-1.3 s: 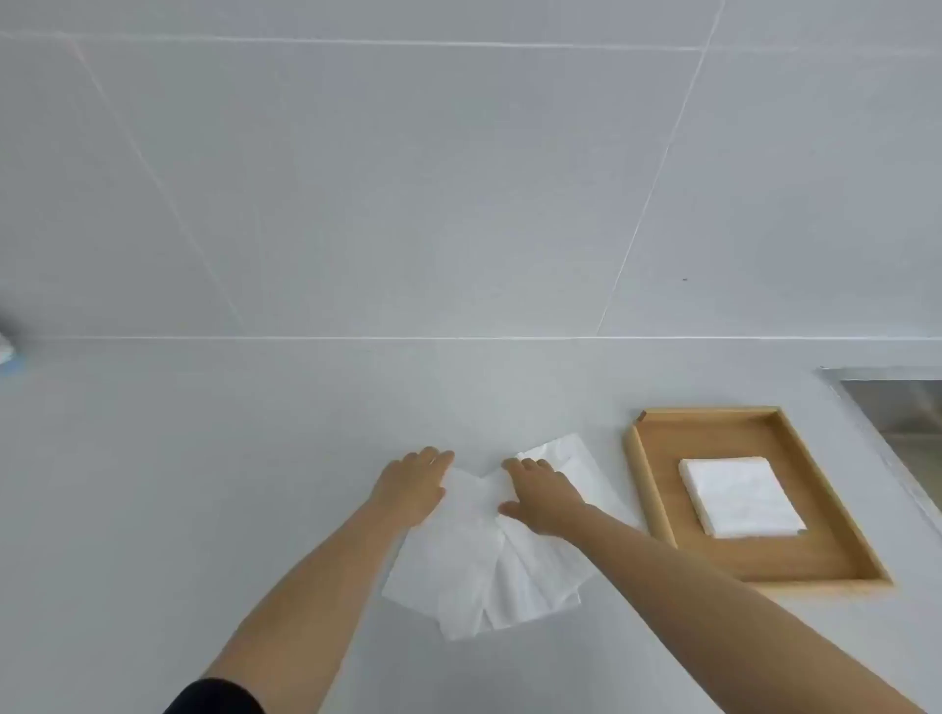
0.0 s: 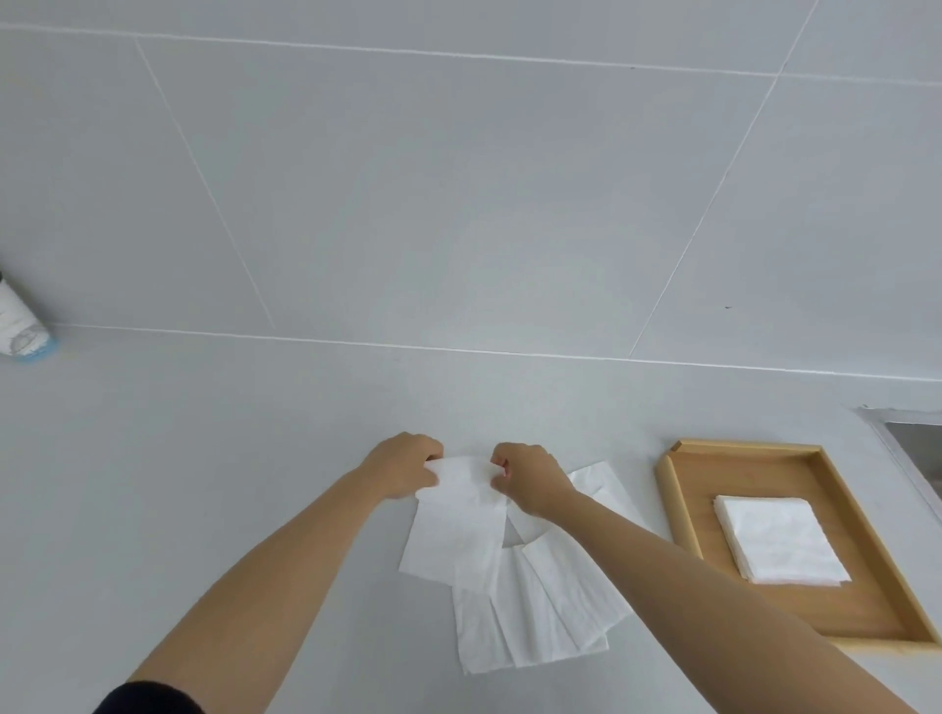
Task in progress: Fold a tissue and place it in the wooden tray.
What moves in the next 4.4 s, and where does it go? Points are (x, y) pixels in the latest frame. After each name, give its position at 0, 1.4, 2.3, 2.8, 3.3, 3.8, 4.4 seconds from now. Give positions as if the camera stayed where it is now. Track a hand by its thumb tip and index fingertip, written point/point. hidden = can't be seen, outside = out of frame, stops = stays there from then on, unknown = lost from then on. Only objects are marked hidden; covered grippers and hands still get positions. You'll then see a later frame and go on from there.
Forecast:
white tissue: (456, 523) (453, 548) (641, 474) (750, 518) (755, 533) (755, 535) (774, 535)
left hand: (427, 475)/(423, 475) (438, 526)/(425, 499) (604, 456)/(608, 444) (742, 515)/(732, 488) (746, 530)/(731, 498) (742, 527)/(721, 506) (650, 492)/(664, 446)
right hand: (502, 471)/(496, 470) (481, 535)/(489, 508) (698, 472)/(697, 449) (823, 518)/(791, 488) (835, 528)/(792, 493) (843, 540)/(796, 489) (732, 502)/(756, 442)

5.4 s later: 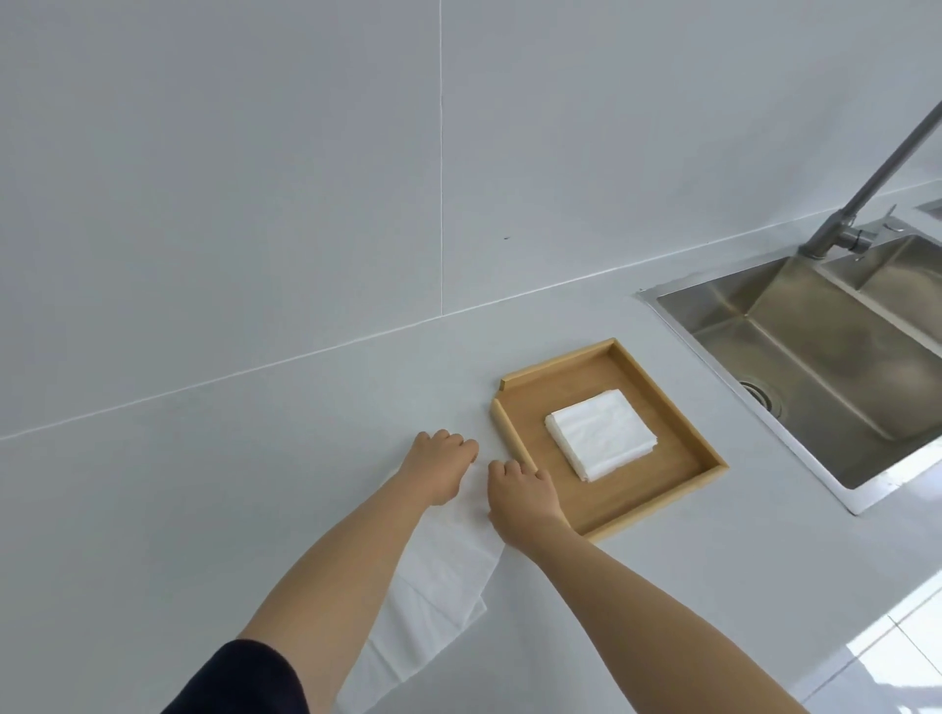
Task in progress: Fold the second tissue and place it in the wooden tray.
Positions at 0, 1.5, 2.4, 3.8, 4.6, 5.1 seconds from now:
white tissue: (452, 545) (439, 539) (444, 538) (582, 420) (606, 431) (605, 432)
left hand: (447, 462)/(467, 445) (389, 473)/(395, 471) (426, 491)/(426, 467) (533, 413)/(535, 397) (572, 429)/(563, 413) (553, 413)/(544, 374)
right hand: (502, 497)/(499, 473) (471, 466)/(465, 464) (470, 498)/(476, 476) (602, 390)/(623, 388) (634, 405)/(616, 393) (600, 379)/(607, 330)

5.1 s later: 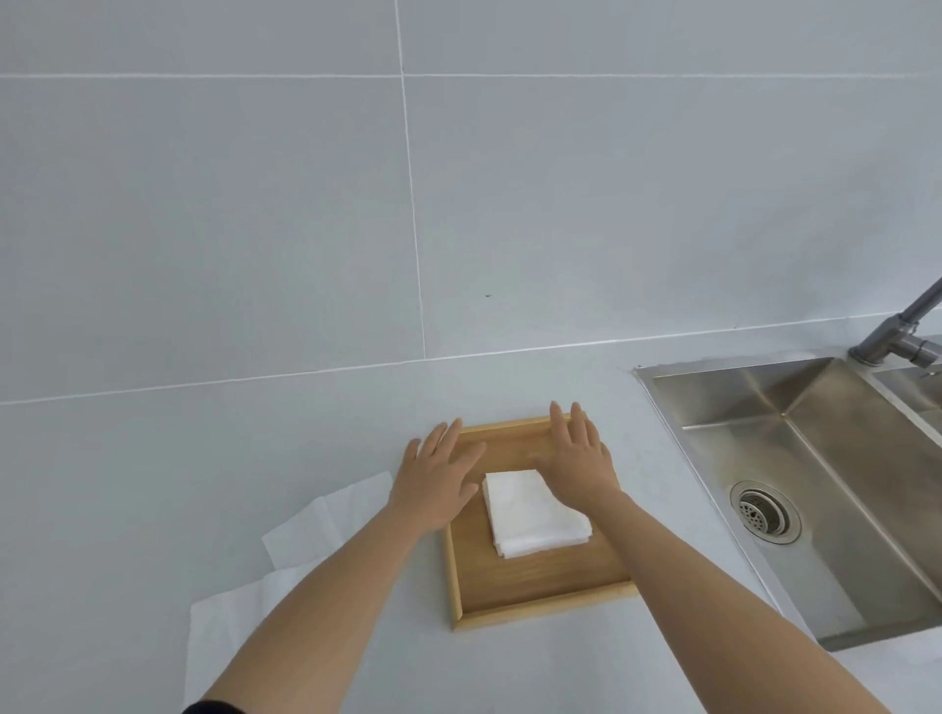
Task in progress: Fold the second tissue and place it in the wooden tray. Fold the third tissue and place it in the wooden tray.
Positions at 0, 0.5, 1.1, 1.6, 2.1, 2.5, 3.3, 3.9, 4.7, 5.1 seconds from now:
white tissue: (238, 626) (238, 626) (238, 626) (229, 688) (220, 642) (201, 634) (238, 643) (222, 593) (432, 491) (536, 497)
left hand: (474, 474)/(480, 433) (360, 472)/(368, 413) (296, 600)/(313, 529) (291, 634)/(313, 544) (263, 551)/(265, 555) (211, 552)/(229, 551) (244, 602)/(264, 558) (240, 550)/(220, 555) (417, 454)/(413, 455) (500, 484)/(491, 448)
right hand: (533, 450)/(555, 400) (406, 454)/(441, 394) (303, 592)/(351, 511) (295, 663)/(341, 610) (336, 566)/(333, 560) (284, 571)/(278, 570) (289, 629)/(315, 591) (310, 572)/(312, 582) (478, 488)/(485, 477) (572, 480)/(577, 455)

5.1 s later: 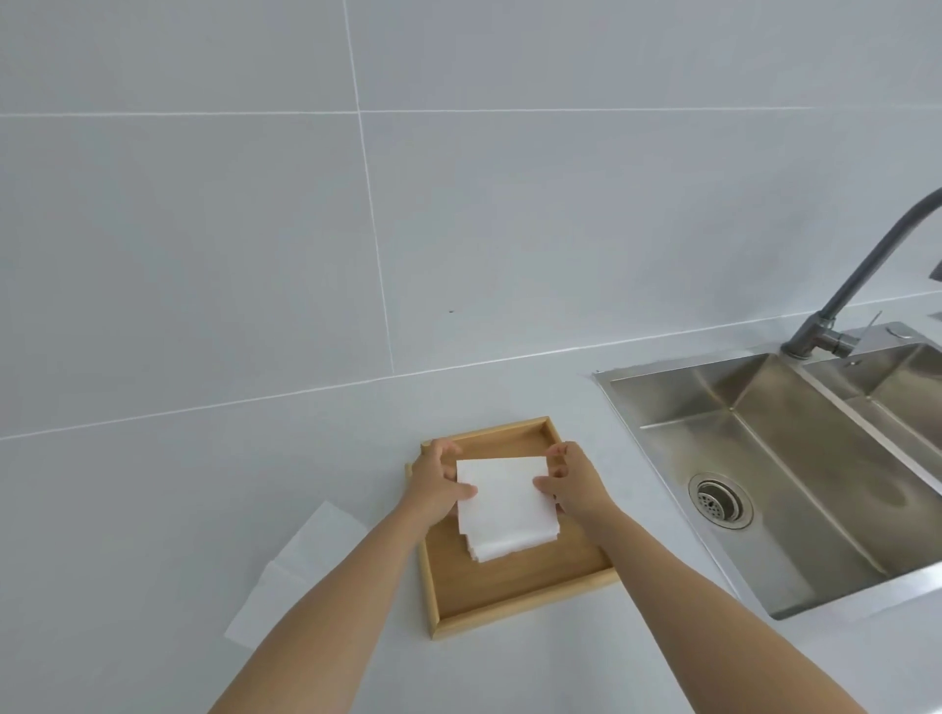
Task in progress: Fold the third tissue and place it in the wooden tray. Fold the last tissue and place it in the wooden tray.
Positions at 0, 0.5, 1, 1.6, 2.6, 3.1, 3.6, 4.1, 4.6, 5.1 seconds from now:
white tissue: (297, 574) (297, 574) (297, 574) (297, 574) (291, 591) (281, 568) (266, 570) (266, 590) (274, 587) (281, 606)
left hand: (470, 490)/(461, 455) (471, 513)/(467, 481) (479, 514)/(468, 478) (391, 468)/(393, 414) (325, 531)/(351, 487) (317, 500)/(322, 504) (286, 520)/(286, 522) (250, 611)/(255, 592) (292, 550)/(299, 514) (292, 582)/(288, 563)
right hand: (538, 480)/(542, 457) (546, 493)/(527, 470) (542, 499)/(522, 468) (434, 456)/(458, 406) (352, 547)/(372, 517) (374, 517)/(376, 508) (361, 523)/(351, 522) (330, 607)/(342, 588) (338, 557)/(351, 531) (338, 581)/(346, 557)

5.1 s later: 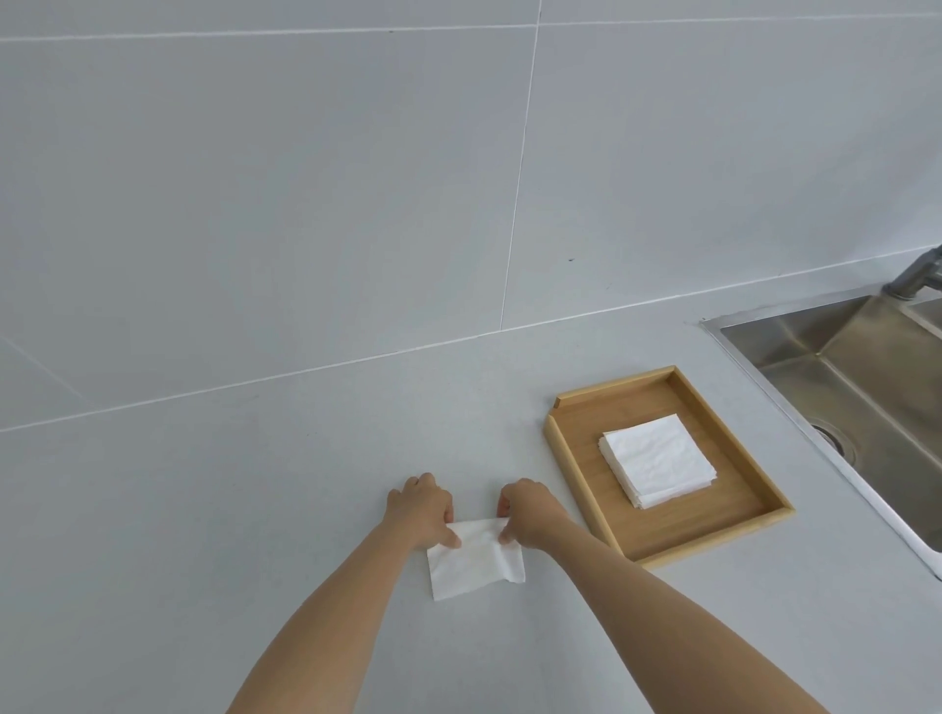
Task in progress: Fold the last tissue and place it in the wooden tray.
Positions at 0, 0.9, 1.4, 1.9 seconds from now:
white tissue: (475, 556) (547, 443) (663, 429) (685, 452)
left hand: (459, 534)/(445, 517) (514, 437)/(503, 408) (601, 431)/(596, 407) (632, 457)/(613, 417)
right hand: (504, 532)/(501, 509) (548, 440)/(554, 416) (657, 433)/(644, 393) (700, 449)/(669, 409)

